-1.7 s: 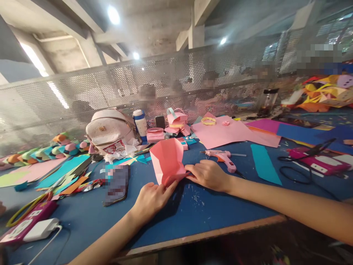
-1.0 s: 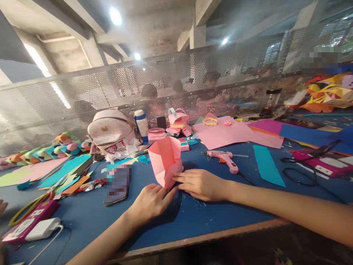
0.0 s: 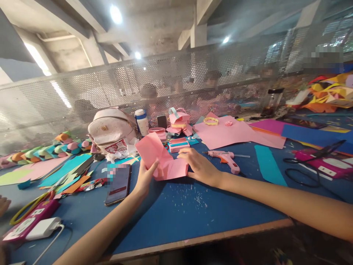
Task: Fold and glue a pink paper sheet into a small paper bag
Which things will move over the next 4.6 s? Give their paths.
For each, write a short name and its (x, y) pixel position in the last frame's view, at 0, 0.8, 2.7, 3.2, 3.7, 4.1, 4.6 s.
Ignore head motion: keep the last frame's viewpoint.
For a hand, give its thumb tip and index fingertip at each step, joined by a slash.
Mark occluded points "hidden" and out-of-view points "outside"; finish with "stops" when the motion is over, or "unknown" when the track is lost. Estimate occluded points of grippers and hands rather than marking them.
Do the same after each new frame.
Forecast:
folded pink paper sheet: (159, 159) (167, 157) (163, 152) (169, 154) stops
left hand: (158, 160)/(155, 155) (159, 162)/(162, 155) (186, 202)/(185, 180) (188, 209)/(186, 183) stops
right hand: (184, 169)/(176, 161) (173, 170)/(173, 173) (174, 165)/(171, 166) (166, 168)/(166, 164) unknown

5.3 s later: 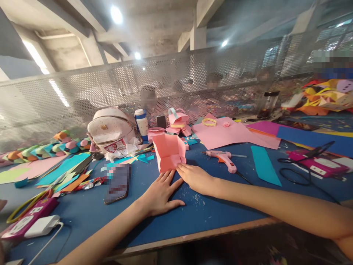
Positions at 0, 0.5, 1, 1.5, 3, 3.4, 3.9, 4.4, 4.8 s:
left hand: (185, 206)/(185, 177) (184, 204)/(183, 177) (182, 204)/(183, 179) (181, 204)/(183, 180) (184, 203)/(179, 181) (182, 202)/(179, 178) (182, 198)/(174, 177) (177, 183)/(176, 176) (176, 179)/(176, 171)
right hand: (189, 178)/(176, 169) (169, 162)/(167, 162) (169, 166)/(166, 160) (167, 170)/(164, 161) unknown

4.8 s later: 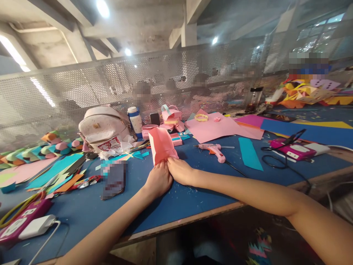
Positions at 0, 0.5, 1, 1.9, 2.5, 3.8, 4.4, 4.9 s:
folded pink paper sheet: (163, 147) (163, 147) (163, 145) (182, 179) (184, 182) (180, 187) stops
left hand: (171, 172)/(170, 164) (171, 171)/(167, 166) (170, 169)/(168, 163) (161, 157)/(162, 164) (164, 160)/(164, 163) (165, 166)/(163, 160) stops
right hand: (171, 167)/(167, 165) (172, 167)/(168, 165) (185, 146)/(187, 151) (170, 160)/(164, 158) (178, 156)/(176, 158) (177, 169)/(174, 171) (173, 171)/(172, 176) (174, 171)/(173, 176)

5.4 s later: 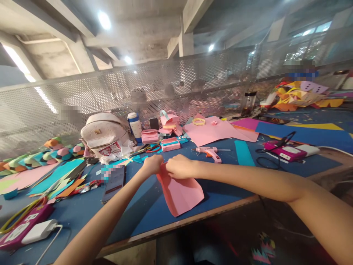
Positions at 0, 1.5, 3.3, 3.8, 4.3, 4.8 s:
folded pink paper sheet: (180, 191) (175, 188) (179, 184) (179, 195) (163, 190) (166, 192)
right hand: (170, 171)/(171, 171) (173, 167)/(167, 164) (172, 160)/(164, 154) (173, 160)/(166, 155) (176, 159)/(167, 152) (176, 157)/(168, 150)

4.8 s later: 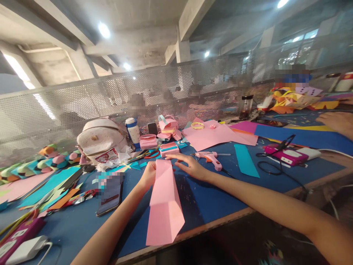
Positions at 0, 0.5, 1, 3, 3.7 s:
folded pink paper sheet: (164, 202) (176, 212) (179, 211) (159, 153) (154, 153)
left hand: (172, 168)/(171, 171) (168, 178)/(163, 180) (162, 180)/(166, 177) (162, 165)/(155, 158) (152, 162)/(151, 161)
right hand: (175, 164)/(166, 156) (168, 170)/(169, 169) (177, 181)/(173, 175) (165, 163)/(166, 160) (165, 165)/(162, 153)

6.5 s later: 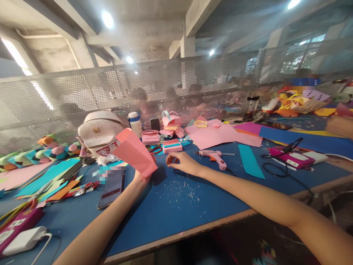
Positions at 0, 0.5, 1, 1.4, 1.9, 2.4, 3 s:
right hand: (169, 167)/(167, 165) (161, 171)/(162, 169) (167, 163)/(168, 164) (185, 157)/(181, 160) (189, 154)/(189, 156) stops

